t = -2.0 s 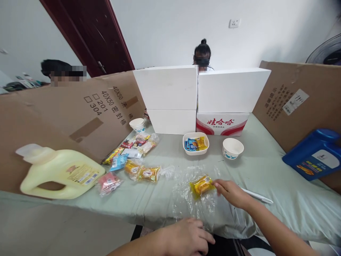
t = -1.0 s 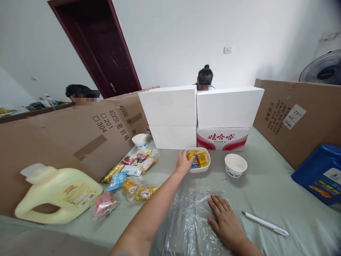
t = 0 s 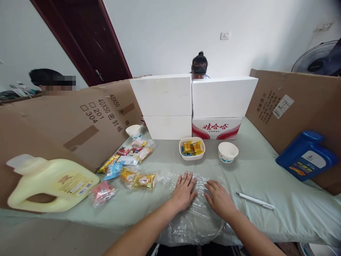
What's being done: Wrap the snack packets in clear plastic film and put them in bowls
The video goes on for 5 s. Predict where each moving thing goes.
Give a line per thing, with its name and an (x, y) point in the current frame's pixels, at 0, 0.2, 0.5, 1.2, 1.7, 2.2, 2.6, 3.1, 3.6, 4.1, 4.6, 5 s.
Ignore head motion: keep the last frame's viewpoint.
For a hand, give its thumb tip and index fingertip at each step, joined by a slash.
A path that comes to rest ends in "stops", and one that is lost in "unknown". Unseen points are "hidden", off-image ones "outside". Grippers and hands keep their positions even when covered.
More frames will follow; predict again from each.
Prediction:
clear plastic film sheet: (196, 208) (198, 205) (197, 202) (201, 214) (204, 214) (203, 213) (203, 211) (204, 212) (208, 172) (202, 207) stops
left hand: (195, 191)/(196, 178) (194, 189)/(193, 176) (191, 209)/(192, 200) (173, 206)/(173, 211) (175, 197)/(176, 199) (176, 194)/(174, 196) (200, 219)/(202, 201) (180, 196)/(183, 187) (177, 169)/(182, 168) (173, 216)/(178, 212) (200, 209)/(200, 190) (177, 231)/(182, 215)
right hand: (208, 194)/(206, 185) (209, 187)/(210, 175) (214, 213)/(208, 197) (231, 213)/(229, 212) (233, 207)/(230, 200) (232, 205)/(233, 198) (210, 218)/(208, 200) (229, 202)/(226, 191) (239, 177)/(237, 175) (234, 224)/(228, 218) (205, 209)/(207, 188) (229, 234)/(222, 215)

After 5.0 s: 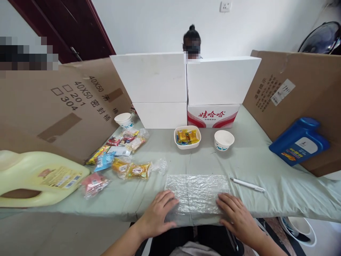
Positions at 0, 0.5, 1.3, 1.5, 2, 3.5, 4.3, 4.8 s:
clear plastic film sheet: (197, 194) (200, 186) (201, 184) (200, 183) (201, 184) (189, 182) (196, 187) (199, 187)
left hand: (173, 216)/(177, 201) (171, 185)/(174, 186) (177, 175)/(177, 174) (190, 181)/(192, 177) (186, 186)/(185, 172) (189, 199)/(198, 197) (194, 185)/(197, 177) (196, 183)/(199, 181)
right hand: (222, 216)/(216, 199) (229, 192)/(226, 193) (225, 179)/(225, 176) (209, 188)/(206, 180) (214, 204)/(216, 182) (192, 175)/(191, 169) (199, 202)/(195, 186) (203, 214)/(193, 198)

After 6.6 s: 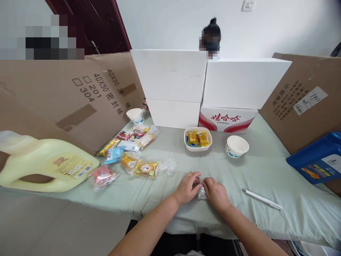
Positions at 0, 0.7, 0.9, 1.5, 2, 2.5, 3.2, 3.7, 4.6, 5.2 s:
clear plastic film sheet: (202, 191) (205, 190) (207, 189) (201, 186) (202, 183) (242, 141) (238, 147) stops
yellow snack packet: (147, 168) (147, 168) (147, 168) (147, 168) (147, 168) (147, 168) (147, 168) (147, 172) (165, 180) (175, 178)
clear plastic film sheet: (163, 167) (163, 167) (163, 167) (163, 167) (163, 167) (163, 167) (163, 167) (172, 173) (176, 184) (177, 174)
left hand: (199, 185)/(203, 174) (202, 189)/(204, 184) (202, 190)/(204, 184) (190, 184)/(195, 183) (190, 190)/(195, 185) (194, 193)/(197, 190) (181, 187)/(185, 180) (167, 176)/(170, 167) (153, 174)/(155, 171) (161, 176)/(163, 176)
right hand: (205, 182)/(204, 184) (211, 190)/(209, 179) (210, 190)/(208, 180) (196, 206)/(197, 183) (201, 204)/(198, 184) (241, 150)/(234, 146) (238, 187)/(236, 180) (218, 203)/(214, 194) (184, 189)/(182, 180) (190, 179)/(186, 179)

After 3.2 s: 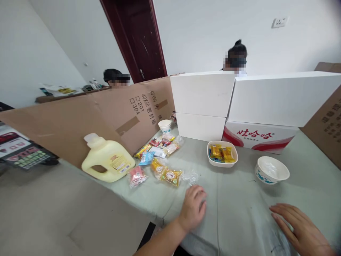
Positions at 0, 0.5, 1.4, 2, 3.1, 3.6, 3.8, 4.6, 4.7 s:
yellow snack packet: (172, 176) (171, 178) (187, 191) (198, 191) (205, 203) (219, 210) (214, 208) (219, 214) (219, 215)
clear plastic film sheet: (186, 178) (193, 184) (197, 197) (199, 187) (206, 211) (222, 219) (215, 213) (235, 226) (234, 223)
white pen-shaped cutter: (308, 245) (308, 245) (308, 245) (308, 245) (308, 245) (248, 217) (221, 214) outside outside
left hand: (203, 201)/(208, 196) (189, 187)/(191, 178) (176, 182)/(178, 180) (184, 185)/(186, 186) (201, 211)/(205, 205) (215, 218)/(217, 211) (212, 217)/(212, 215) (209, 213)/(211, 217) (206, 222)/(210, 226)
right hand: (273, 220)/(270, 210) (245, 233)/(240, 220) (205, 205)/(203, 194) (213, 195)/(209, 194) (249, 217)/(244, 208) (254, 225)/(244, 212) (227, 222)/(217, 212) (247, 241)/(244, 216) (253, 237)/(246, 226)

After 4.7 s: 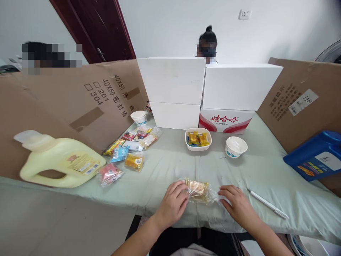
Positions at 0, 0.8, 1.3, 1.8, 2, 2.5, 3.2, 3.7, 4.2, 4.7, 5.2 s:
yellow snack packet: (197, 190) (194, 189) (197, 195) (189, 182) (195, 139) stops
clear plastic film sheet: (208, 193) (206, 186) (207, 196) (196, 199) (193, 193) (193, 197) (194, 197) (195, 196) (205, 195) (205, 199) (210, 200)
left hand: (185, 198)/(189, 201) (188, 189)/(190, 179) (193, 194)/(192, 192) (193, 183)/(190, 181) (195, 144)/(194, 138) (201, 153)/(205, 150) (186, 168)/(185, 166) (183, 165)/(187, 162) (196, 179)/(198, 166) (177, 230)/(185, 195) (180, 202)/(183, 205)
right hand: (222, 199)/(218, 193) (212, 191)/(210, 183) (219, 221)/(219, 221) (206, 197)/(202, 181) (205, 197)/(201, 180) (206, 196)/(202, 180) (199, 185)/(201, 170) (202, 182)/(205, 168) (216, 176)/(221, 164) (237, 232)/(228, 208) (240, 222)/(229, 212)

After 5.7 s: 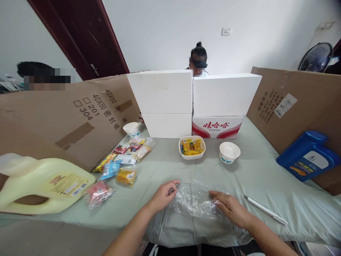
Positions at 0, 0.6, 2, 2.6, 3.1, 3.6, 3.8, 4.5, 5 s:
clear plastic film sheet: (194, 199) (196, 194) (202, 192) (189, 190) (195, 190) (196, 193) (195, 196) (198, 197) (204, 197)
left hand: (176, 192)/(176, 195) (173, 187)/(175, 187) (199, 209)/(201, 186) (165, 198)/(163, 186) (171, 209)/(175, 205) (164, 210)/(172, 208) (163, 210)/(172, 209) (178, 187)/(181, 185) (191, 194)/(196, 194)

